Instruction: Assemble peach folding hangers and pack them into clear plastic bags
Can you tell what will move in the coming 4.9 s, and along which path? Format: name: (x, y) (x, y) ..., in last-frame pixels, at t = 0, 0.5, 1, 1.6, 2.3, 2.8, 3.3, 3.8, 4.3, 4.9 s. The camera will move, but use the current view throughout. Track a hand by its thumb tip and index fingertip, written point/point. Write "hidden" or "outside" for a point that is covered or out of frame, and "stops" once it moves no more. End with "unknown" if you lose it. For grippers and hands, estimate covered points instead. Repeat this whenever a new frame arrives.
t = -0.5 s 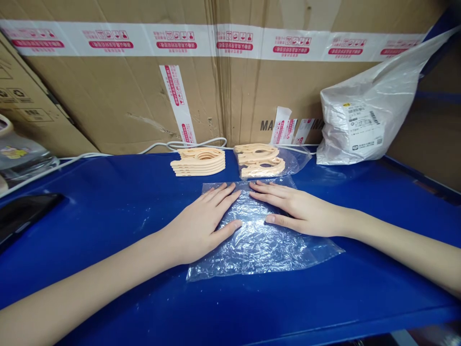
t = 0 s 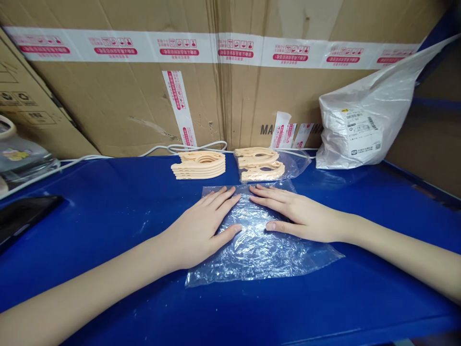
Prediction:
peach folding hanger: (200, 158) (200, 158) (201, 156) (215, 151) (260, 204) (260, 202) (259, 205) (260, 202) (268, 210) (260, 199)
right hand: (265, 229)/(249, 198) (266, 222)/(249, 202) (281, 204)/(267, 202) (281, 202)/(290, 220) (280, 199)/(296, 213) (281, 195)/(294, 211) (279, 197)/(286, 211) (280, 196)/(286, 210) (279, 193)/(296, 207) (280, 192)/(287, 207)

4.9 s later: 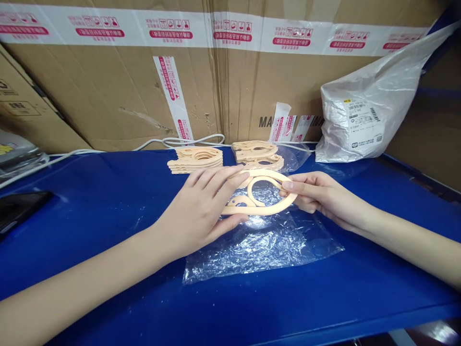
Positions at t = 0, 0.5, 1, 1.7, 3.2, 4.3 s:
peach folding hanger: (258, 192) (258, 196) (257, 197) (260, 197) (300, 189) (267, 198)
left hand: (247, 215)/(249, 178) (250, 224)/(248, 179) (249, 225)/(246, 181) (253, 225)/(249, 180) (243, 221)/(236, 181) (261, 265)/(275, 230)
right hand: (279, 185)/(286, 201) (279, 187)/(287, 202) (277, 189)/(281, 204) (278, 209)/(270, 176) (308, 201)/(289, 170) (290, 208)/(273, 178)

